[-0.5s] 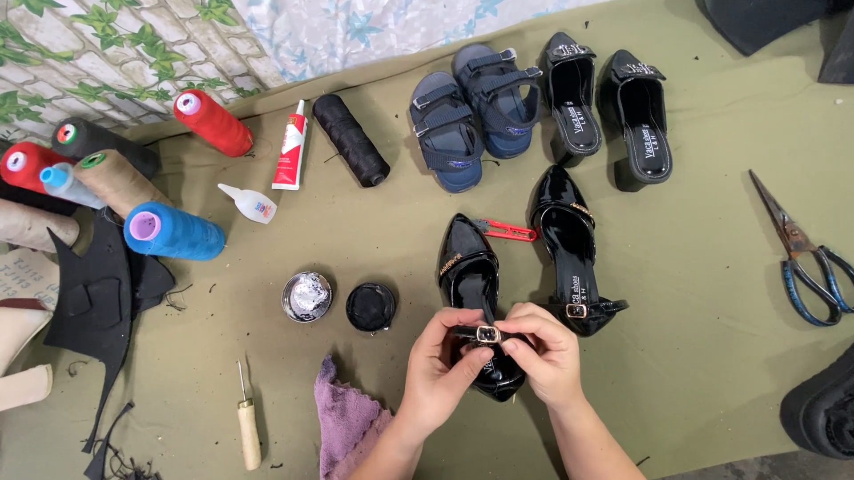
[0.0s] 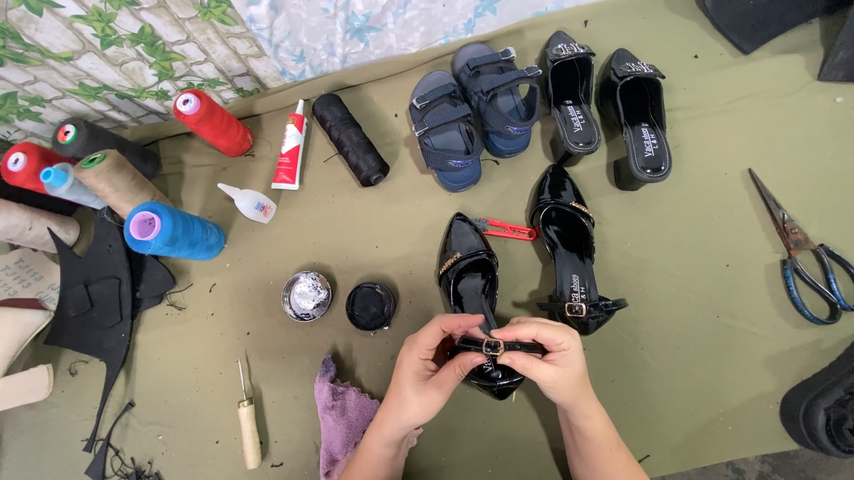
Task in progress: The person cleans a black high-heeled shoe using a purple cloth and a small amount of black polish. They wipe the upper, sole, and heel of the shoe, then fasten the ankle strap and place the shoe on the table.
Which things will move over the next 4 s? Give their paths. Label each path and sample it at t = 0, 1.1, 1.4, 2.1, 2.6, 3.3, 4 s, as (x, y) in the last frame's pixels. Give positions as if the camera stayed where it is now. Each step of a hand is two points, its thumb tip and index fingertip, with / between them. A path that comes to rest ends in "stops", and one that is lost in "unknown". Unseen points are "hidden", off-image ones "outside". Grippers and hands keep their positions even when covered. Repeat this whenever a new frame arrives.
black patent high-heeled shoe with ankle strap: (475, 301) (476, 304) (476, 305) (474, 307) (474, 308) (472, 310) (462, 344)
left hand: (482, 356)/(480, 321) (473, 334)/(469, 313) (476, 343)/(475, 331) (455, 383)/(448, 340) (445, 368)/(440, 332) (463, 375)/(462, 346) (457, 421)/(472, 390)
right hand: (497, 358)/(495, 336) (507, 329)/(498, 341) (515, 334)/(507, 331) (527, 329)/(506, 294) (545, 369)/(536, 331) (495, 414)/(520, 342) (467, 452)/(502, 402)

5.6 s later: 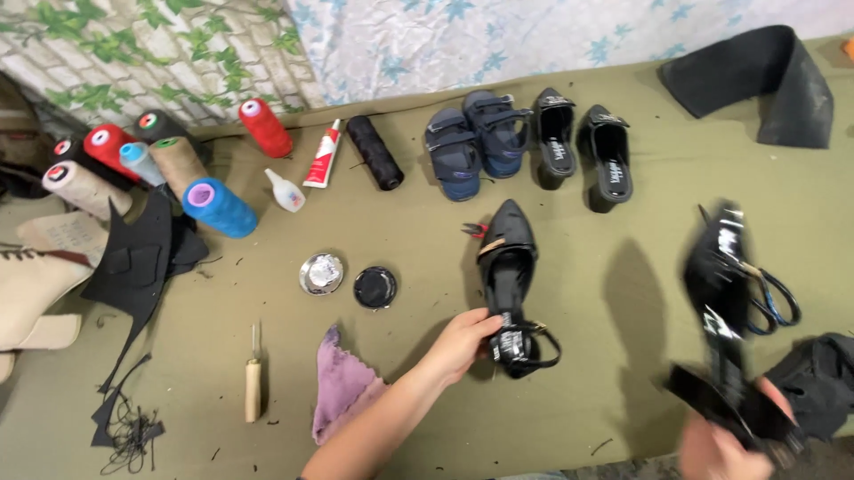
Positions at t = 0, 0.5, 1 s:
black patent high-heeled shoe with ankle strap: (510, 284) (591, 270) (592, 269)
black patent high-heeled shoe with ankle strap: (722, 327) (646, 349) (584, 368)
left hand: (502, 320)/(507, 325) (589, 293)/(582, 299) (407, 358)/(417, 349)

